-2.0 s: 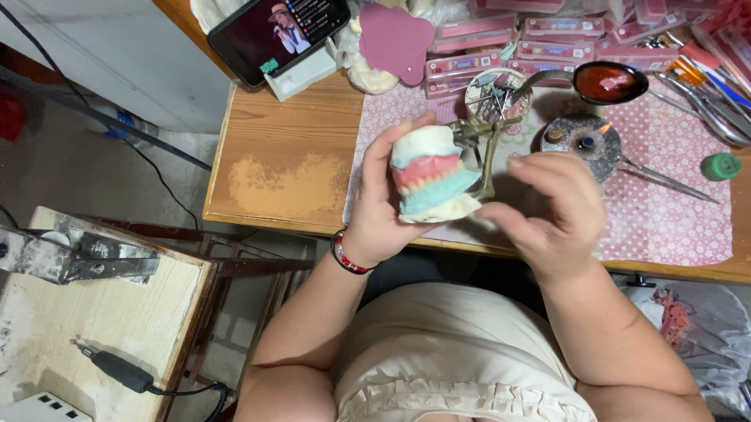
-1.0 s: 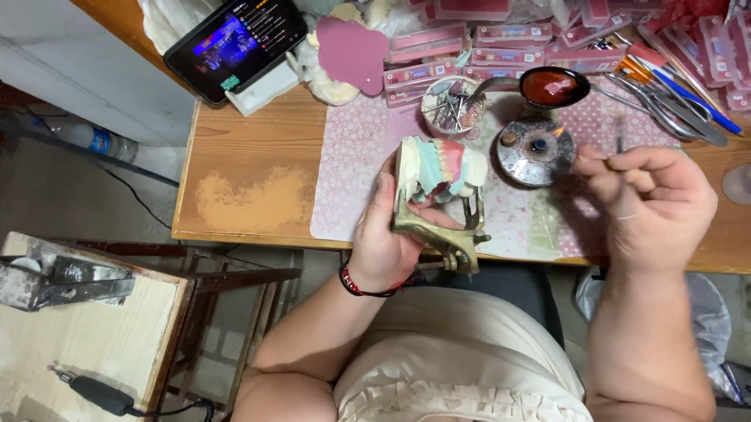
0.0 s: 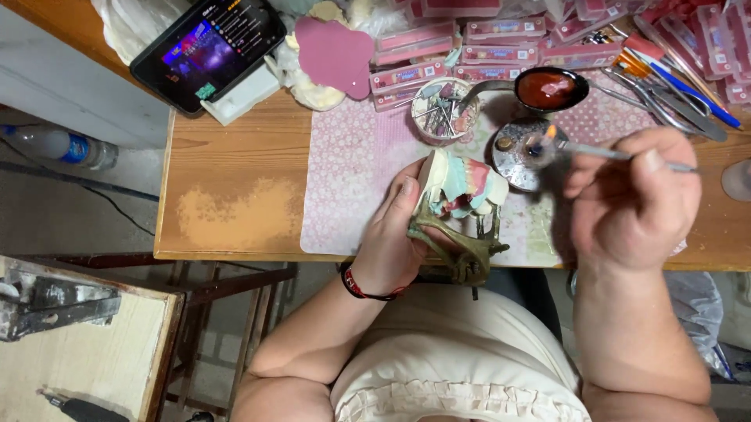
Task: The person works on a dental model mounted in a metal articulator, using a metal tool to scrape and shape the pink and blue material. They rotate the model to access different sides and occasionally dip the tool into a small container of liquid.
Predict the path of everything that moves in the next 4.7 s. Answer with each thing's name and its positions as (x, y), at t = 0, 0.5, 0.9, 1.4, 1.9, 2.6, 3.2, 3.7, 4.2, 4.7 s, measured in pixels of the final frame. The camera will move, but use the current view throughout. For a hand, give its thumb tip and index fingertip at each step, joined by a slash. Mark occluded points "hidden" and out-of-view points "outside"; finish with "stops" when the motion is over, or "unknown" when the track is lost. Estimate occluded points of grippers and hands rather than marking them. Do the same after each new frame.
slim metal wax carving tool: (616, 155) (553, 194) (552, 193) (637, 123) (588, 177) (561, 208) (562, 226) (611, 185) (634, 127) (565, 199)
left hand: (410, 179)/(435, 160) (411, 184)/(436, 161) (410, 178)/(442, 159) (409, 181)/(438, 161) (424, 232)/(418, 174) (409, 183)/(438, 163) (410, 184)/(435, 159) (408, 182)/(435, 159) (407, 184)/(437, 162) (412, 184)/(444, 162)
right hand: (640, 150)/(621, 152) (570, 195)/(559, 189) (569, 198)/(560, 186) (650, 115)/(635, 115) (616, 173)/(593, 174) (575, 212)/(563, 199) (571, 232)/(564, 222) (618, 186)/(613, 178) (651, 121)/(640, 118) (583, 201)/(567, 194)

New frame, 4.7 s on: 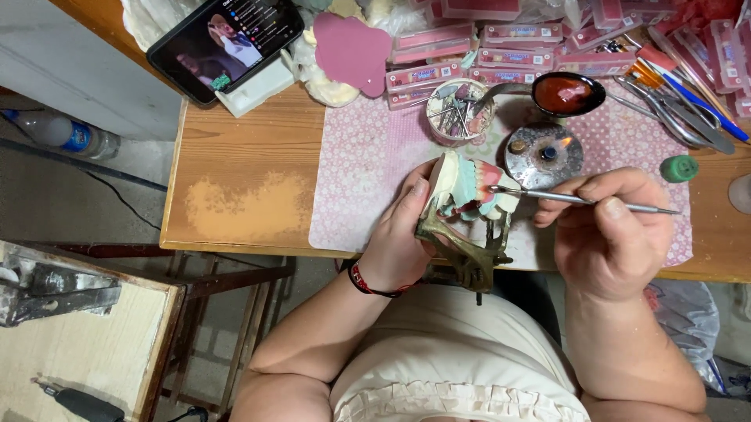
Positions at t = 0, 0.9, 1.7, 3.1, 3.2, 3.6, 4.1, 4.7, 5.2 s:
slim metal wax carving tool: (584, 200) (577, 222) (582, 214) (596, 217) (592, 222) (577, 232) (581, 235) (668, 134) (623, 172)
left hand: (428, 181)/(460, 160) (424, 182)/(454, 159) (423, 180)/(452, 160) (421, 186)/(446, 160) (419, 182)/(449, 159) (438, 214)/(435, 167) (421, 186)/(445, 158) (432, 200)/(444, 163) (424, 191)/(446, 161)
right hand: (601, 204)/(585, 196) (587, 231)/(578, 216) (595, 221)/(586, 208) (613, 220)/(597, 209) (606, 226)/(592, 214) (588, 240)/(580, 226) (591, 244)/(583, 232) (680, 124)/(664, 122) (660, 166)/(633, 169)

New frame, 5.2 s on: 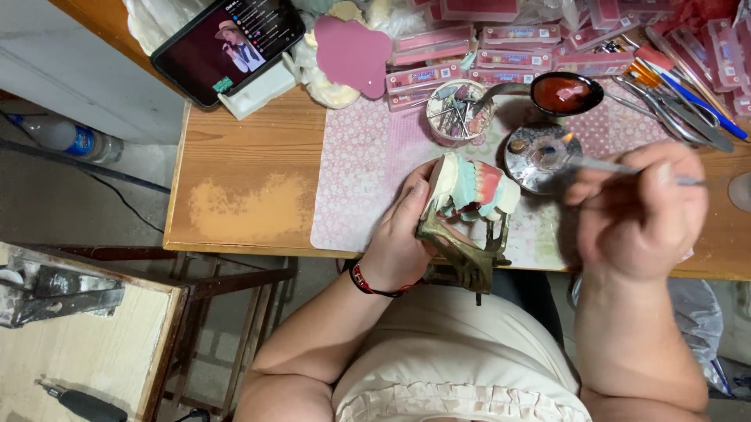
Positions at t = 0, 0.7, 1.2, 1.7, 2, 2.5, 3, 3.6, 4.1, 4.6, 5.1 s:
slim metal wax carving tool: (620, 170) (574, 205) (577, 208) (575, 191) (580, 196) (581, 202) (573, 232) (594, 230) (627, 196) (651, 156) (648, 158)
right hand: (656, 163)/(629, 166) (594, 209)/(579, 198) (599, 213)/(582, 202) (602, 186)/(575, 182) (606, 191)/(581, 189) (610, 198)/(584, 195) (593, 243)/(576, 228) (603, 236)/(596, 227) (641, 197)/(625, 194) (676, 143)/(653, 150) (671, 144)/(652, 152)

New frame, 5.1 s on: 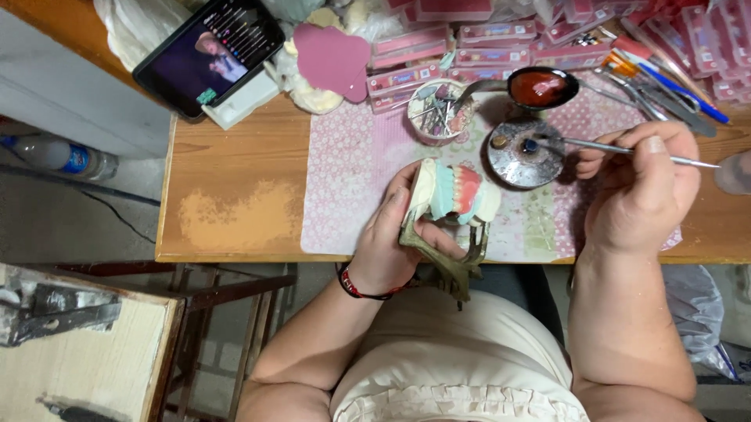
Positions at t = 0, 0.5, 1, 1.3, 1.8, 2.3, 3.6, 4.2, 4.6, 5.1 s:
slim metal wax carving tool: (625, 151) (550, 192) (554, 199) (561, 194) (562, 197) (553, 204) (622, 159) (619, 159) (565, 212) (558, 205)
right hand: (645, 137)/(629, 145) (589, 178)/(563, 185) (593, 186)/(562, 190) (600, 181)/(569, 184) (604, 186)/(575, 190) (590, 196)/(560, 197) (641, 150)/(620, 148) (637, 148)/(615, 149) (591, 204)/(564, 203) (581, 198)/(553, 195)

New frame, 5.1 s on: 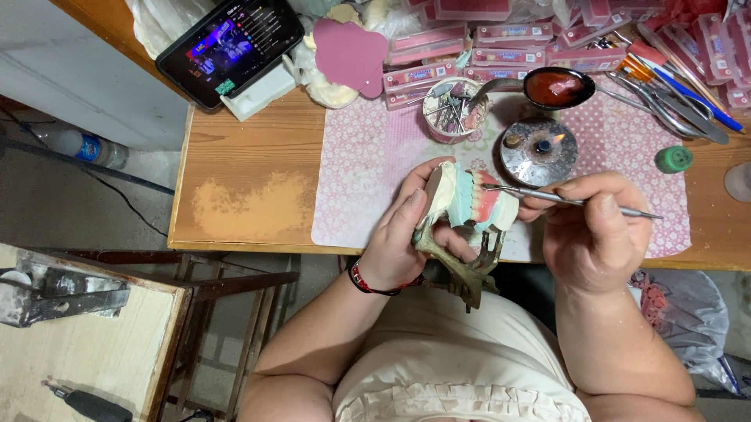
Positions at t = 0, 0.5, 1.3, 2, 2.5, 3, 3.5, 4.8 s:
dental model in metal articulator: (465, 223) (464, 222) (461, 220) (450, 201) (430, 199) (424, 206) (437, 194) (481, 204)
slim metal wax carving tool: (571, 202) (578, 206) (659, 137) (663, 163) (630, 175) (616, 183) (616, 183) (612, 173)
left hand: (422, 192)/(449, 165) (420, 192)/(447, 164) (417, 192)/(444, 161) (401, 203)/(419, 154) (433, 252)/(387, 143) (437, 239)/(397, 169) (450, 228)/(421, 157) (496, 250)/(449, 163)
right hand: (594, 197)/(566, 194) (604, 201)/(575, 200) (658, 132)/(654, 127) (641, 195)/(655, 151) (613, 174)/(618, 163) (481, 246)/(477, 193) (481, 240)/(476, 187) (617, 167)/(594, 157)

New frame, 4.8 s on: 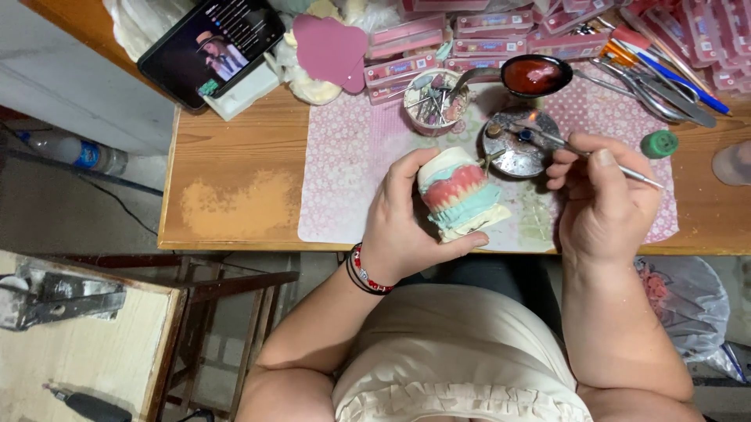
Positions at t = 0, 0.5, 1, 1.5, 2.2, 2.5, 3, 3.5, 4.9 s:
slim metal wax carving tool: (593, 157) (595, 158) (601, 162) (601, 163) (596, 164) (559, 229) (541, 240) (546, 245) (614, 123)
left hand: (480, 240)/(429, 154) (482, 238)/(427, 156) (483, 245)/(439, 163) (484, 248)/(437, 164) (482, 250)/(435, 168) (484, 253)/(439, 167) (481, 252)/(437, 163) (482, 254)/(441, 164) (481, 248)/(429, 164)
right hand: (597, 151)/(576, 142) (610, 156)/(584, 150) (617, 152)/(592, 156) (616, 155)/(593, 158) (614, 155)/(592, 157) (582, 245)/(550, 229) (555, 249)/(525, 232) (561, 257)/(529, 237) (635, 115)/(620, 111)

